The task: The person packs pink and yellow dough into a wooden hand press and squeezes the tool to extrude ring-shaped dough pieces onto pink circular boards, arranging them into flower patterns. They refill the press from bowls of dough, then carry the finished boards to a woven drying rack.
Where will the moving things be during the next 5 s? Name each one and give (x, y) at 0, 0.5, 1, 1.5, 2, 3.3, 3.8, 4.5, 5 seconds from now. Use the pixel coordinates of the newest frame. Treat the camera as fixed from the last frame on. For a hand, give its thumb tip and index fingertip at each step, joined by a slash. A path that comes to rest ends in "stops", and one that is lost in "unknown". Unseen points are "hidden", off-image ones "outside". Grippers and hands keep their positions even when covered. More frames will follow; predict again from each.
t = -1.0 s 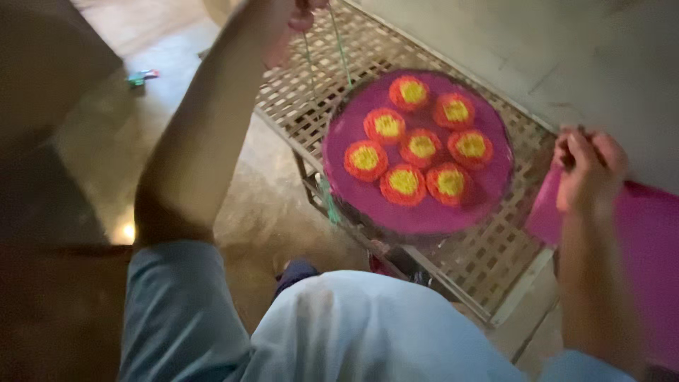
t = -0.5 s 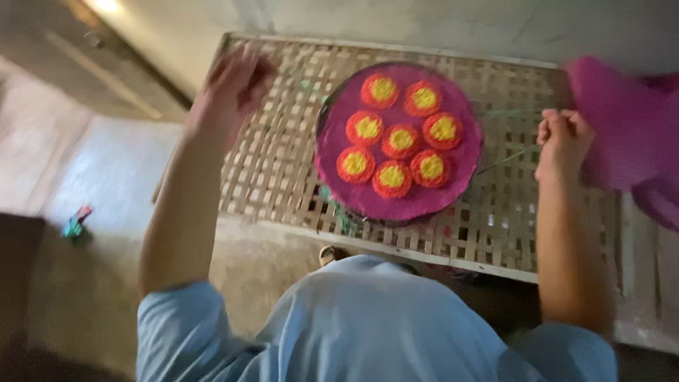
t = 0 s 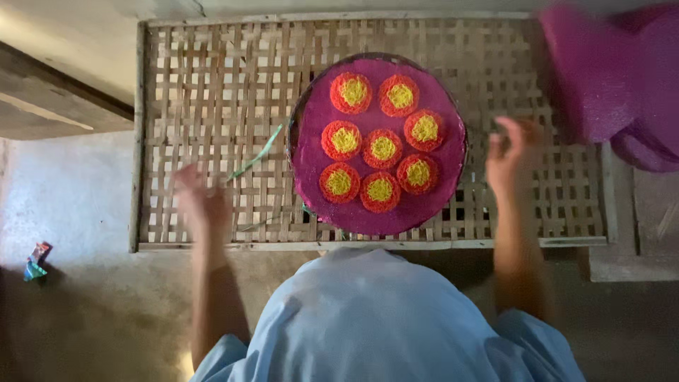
pink round mat with red-rimmed dough rings: (381, 147) (380, 140) (389, 142) (400, 153) (375, 125) (212, 88) stops
round dark woven tray: hidden hidden hidden hidden hidden (390, 153) (612, 131) (588, 160) (588, 160)
small dark cup: hidden hidden hidden hidden hidden hidden (465, 155) (460, 146) (372, 62)
small green cup: hidden hidden hidden hidden hidden hidden hidden (325, 173) (310, 159)
green cord loop: (488, 133) (497, 163) stops
left hand: (224, 176)/(200, 164) (302, 142)/(293, 134) (311, 135)/(303, 129) (323, 156)/(327, 132) (301, 125)/(301, 79) (296, 156)/(300, 145) (373, 144)/(377, 119) (333, 186)/(325, 149) (326, 174)/(303, 131)
right hand: (497, 135)/(505, 122) (459, 121)/(464, 122) (465, 116)/(469, 119) (472, 122)/(478, 120) (453, 69)/(451, 66) (476, 158)/(480, 156) (663, 224)/(660, 221) (447, 144)/(475, 116) (360, 69)/(370, 44)

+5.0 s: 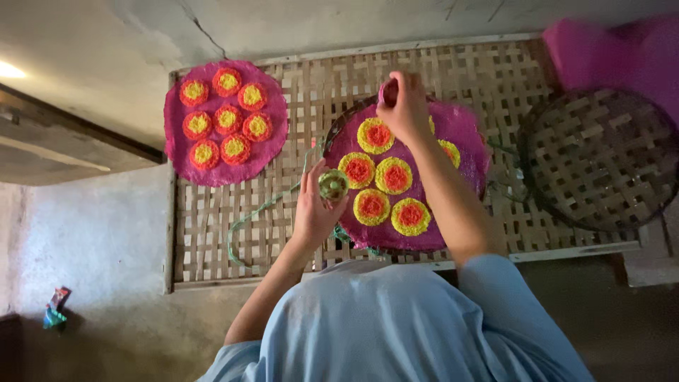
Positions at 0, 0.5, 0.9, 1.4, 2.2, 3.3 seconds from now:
small pink cup: (384, 97) (475, 164) (559, 225) stops
small dark cup: (390, 91) (515, 212) (557, 222) stops
left hand: (349, 199)/(324, 160) (379, 211)/(377, 170) (230, 210)/(209, 208) (233, 206)/(191, 212) (252, 177)/(214, 172) (281, 170)/(275, 163)
right hand: (372, 96)/(381, 73) (481, 210)/(508, 192) (557, 245)/(589, 247) (532, 259)/(545, 245) (538, 254)/(547, 245) (581, 234)/(584, 230)

